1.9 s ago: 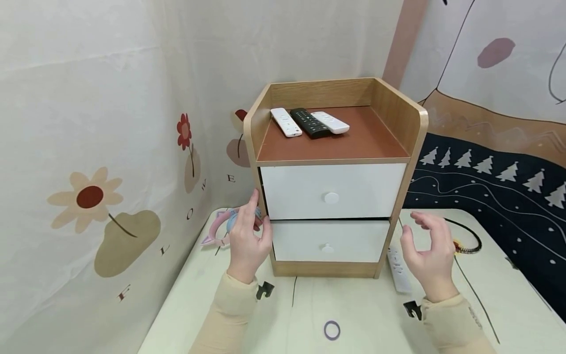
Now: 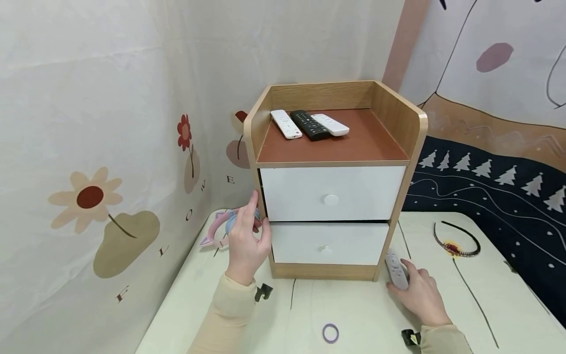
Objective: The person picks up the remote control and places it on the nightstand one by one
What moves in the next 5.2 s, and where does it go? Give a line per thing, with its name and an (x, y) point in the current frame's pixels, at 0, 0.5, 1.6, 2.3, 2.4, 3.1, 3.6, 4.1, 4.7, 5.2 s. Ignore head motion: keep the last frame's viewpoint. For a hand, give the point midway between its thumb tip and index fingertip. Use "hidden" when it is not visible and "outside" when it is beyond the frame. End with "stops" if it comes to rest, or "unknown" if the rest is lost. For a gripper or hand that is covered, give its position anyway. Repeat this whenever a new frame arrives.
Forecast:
white remote control: (397, 269) (398, 268) (407, 247) (433, 219) (435, 216) (397, 166) (382, 152) (373, 146) (364, 139) (355, 129)
right hand: (389, 272) (392, 273) (397, 256) (424, 235) (426, 233) (391, 182) (377, 164) (370, 153) (358, 143) (350, 133)

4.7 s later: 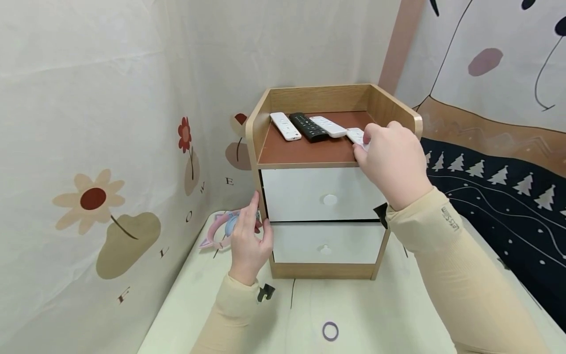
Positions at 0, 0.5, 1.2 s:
white remote control: (362, 141) (354, 131) (348, 125)
right hand: (356, 145) (348, 134) (343, 129)

